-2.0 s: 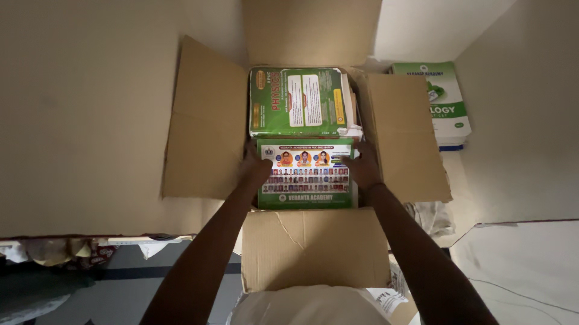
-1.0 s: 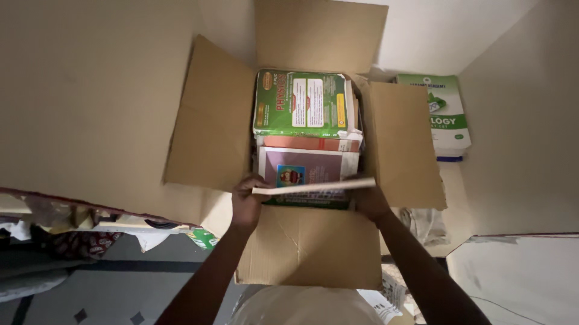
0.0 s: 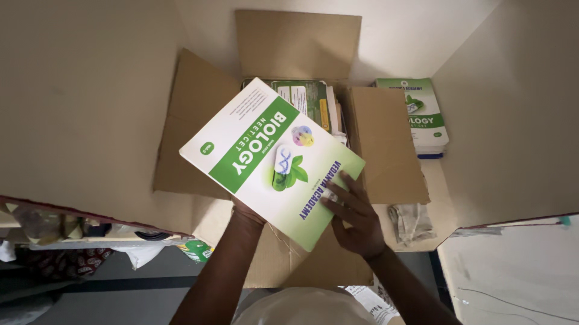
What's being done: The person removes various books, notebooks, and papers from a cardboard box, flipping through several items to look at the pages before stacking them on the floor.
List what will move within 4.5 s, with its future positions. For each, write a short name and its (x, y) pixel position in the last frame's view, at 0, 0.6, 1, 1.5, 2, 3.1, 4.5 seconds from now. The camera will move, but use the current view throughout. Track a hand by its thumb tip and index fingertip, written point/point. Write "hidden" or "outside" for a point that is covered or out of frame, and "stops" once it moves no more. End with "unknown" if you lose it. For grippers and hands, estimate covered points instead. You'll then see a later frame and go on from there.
green and white biology book: (271, 162) (268, 157) (305, 152) (312, 171) (307, 153) (306, 151) (310, 157)
left hand: (231, 151)/(272, 132) (230, 153)/(265, 133) (194, 158)/(250, 137) (279, 175)/(280, 155) (279, 158)/(277, 140) (268, 145)/(280, 136) (264, 145)/(292, 128)
right hand: (334, 211)/(323, 202) (328, 208)/(315, 200) (406, 148)/(385, 131) (366, 143)/(352, 127) (342, 189)/(346, 155) (309, 197)/(346, 145) (278, 174)/(293, 121)

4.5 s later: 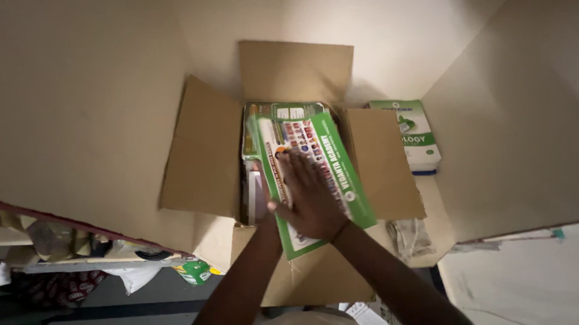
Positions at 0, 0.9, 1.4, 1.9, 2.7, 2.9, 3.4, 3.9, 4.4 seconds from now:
green and white biology book: (309, 181) (299, 172) (309, 172) (390, 157) (472, 174) (489, 166) (465, 147) (402, 139) (391, 144)
open cardboard box: (295, 170) (295, 170) (295, 170) (295, 170) (295, 170) (289, 177) (307, 173) stops
left hand: (264, 170)/(291, 153) (246, 154)/(281, 136) (270, 149)/(308, 138) (350, 164)/(336, 151) (420, 217)/(418, 178) (390, 241)/(407, 213) (384, 219)/(395, 193) (384, 225)/(392, 186) (383, 234)/(393, 193)
right hand: (280, 198)/(293, 147) (309, 242)/(303, 200) (344, 212)/(339, 186) (410, 197)/(404, 186) (481, 215)/(483, 210) (491, 206)/(495, 200) (472, 177)/(480, 171) (398, 159)/(402, 158) (403, 163)/(391, 170)

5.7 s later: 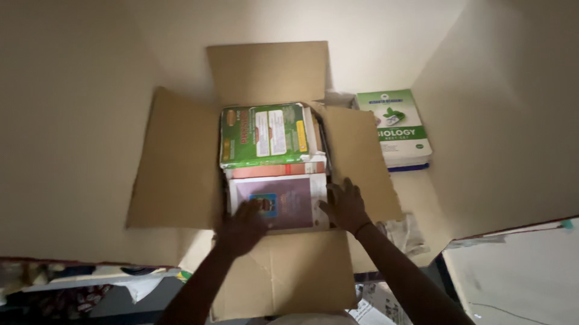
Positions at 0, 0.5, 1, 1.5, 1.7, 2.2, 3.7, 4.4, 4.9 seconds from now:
red and purple cartoon notebook: (279, 203) (279, 203) (279, 203) (279, 203) (279, 203) (277, 200) (282, 189) (253, 196) (264, 191)
left hand: (268, 225)/(262, 207) (272, 250)/(258, 226) (269, 249)/(252, 232) (268, 249)/(253, 227) (265, 250)/(249, 229) (270, 245)/(255, 217) (237, 190)/(221, 175) (214, 181)/(248, 165) (196, 179)/(245, 157)
right hand: (320, 205)/(329, 186) (308, 218)/(317, 217) (310, 217)/(316, 211) (274, 229)/(271, 217) (284, 183)/(286, 175) (306, 207)/(310, 196) (338, 201)/(339, 192) (295, 260)/(284, 250) (306, 240)/(321, 211)

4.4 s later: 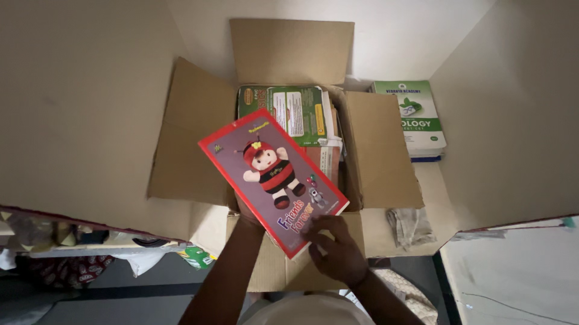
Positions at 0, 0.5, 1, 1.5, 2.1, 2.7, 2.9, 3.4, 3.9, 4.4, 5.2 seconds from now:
red and purple cartoon notebook: (273, 181) (283, 177) (290, 184) (289, 181) (275, 199) (277, 197) (281, 197) (284, 191) stops
left hand: (240, 162)/(273, 149) (221, 158)/(268, 141) (242, 164)/(267, 150) (236, 167)/(267, 151) (249, 182)/(282, 167) (248, 184)/(278, 167) (257, 177)/(285, 159) (263, 170)/(288, 153) (261, 175)/(287, 159) (268, 174)/(294, 160) (276, 169)/(300, 155)
right hand: (312, 245)/(304, 234) (321, 228)/(338, 200) (336, 219)/(344, 210) (331, 236)/(332, 214) (283, 278)/(279, 248) (320, 234)/(356, 195) (319, 235)/(352, 195) (289, 269)/(300, 213) (326, 231)/(356, 194) (320, 229)/(359, 192) (324, 237)/(358, 200)

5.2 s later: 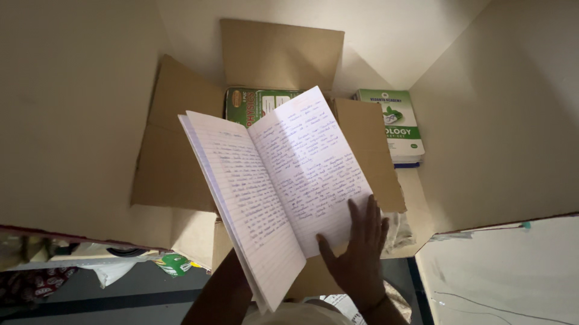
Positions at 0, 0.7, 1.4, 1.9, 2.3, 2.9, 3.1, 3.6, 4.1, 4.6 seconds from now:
red and purple cartoon notebook: (276, 193) (273, 197) (276, 196) (277, 196) (280, 197) (284, 194) (286, 190) (296, 164) (297, 163) (294, 173)
left hand: (269, 171)/(292, 157) (271, 171)/(291, 157) (253, 197)/(272, 185) (266, 188)/(283, 175) (283, 185)/(299, 173) (297, 174)/(312, 162) (290, 170)/(304, 158) (263, 155)/(269, 141) (267, 152)/(276, 142) (258, 151)/(279, 139)
right hand: (319, 239)/(353, 202) (315, 231)/(361, 189) (307, 282)/(308, 247) (317, 242)/(357, 203) (313, 237)/(358, 196) (277, 281)/(303, 222) (303, 276)/(309, 222) (361, 220)/(368, 192) (348, 205)/(347, 189) (324, 225)/(300, 210)

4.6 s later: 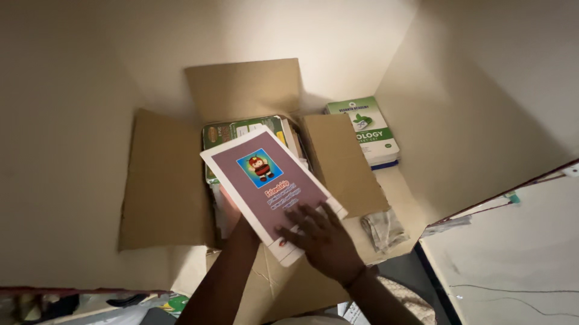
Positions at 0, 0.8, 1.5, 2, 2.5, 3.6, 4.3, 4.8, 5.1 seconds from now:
red and purple cartoon notebook: (273, 191) (317, 166) (370, 154) (430, 129) (388, 136) (370, 132) stops
open cardboard box: (259, 185) (259, 185) (259, 185) (263, 183) (272, 179) (263, 187) stops
left hand: (234, 176)/(253, 161) (277, 167)/(298, 159) (327, 171)/(325, 167) (356, 214)/(373, 196) (346, 214)/(336, 183) (326, 225)/(320, 206) (246, 219)/(220, 199) (235, 215)/(227, 199) (231, 214)/(225, 206)
right hand: (306, 237)/(279, 225) (342, 216)/(336, 200) (390, 193)/(395, 180) (434, 168)/(448, 156) (400, 156)/(400, 148) (424, 150)/(419, 147) (304, 199)/(311, 186) (301, 201)/(304, 190) (304, 205)/(309, 189)

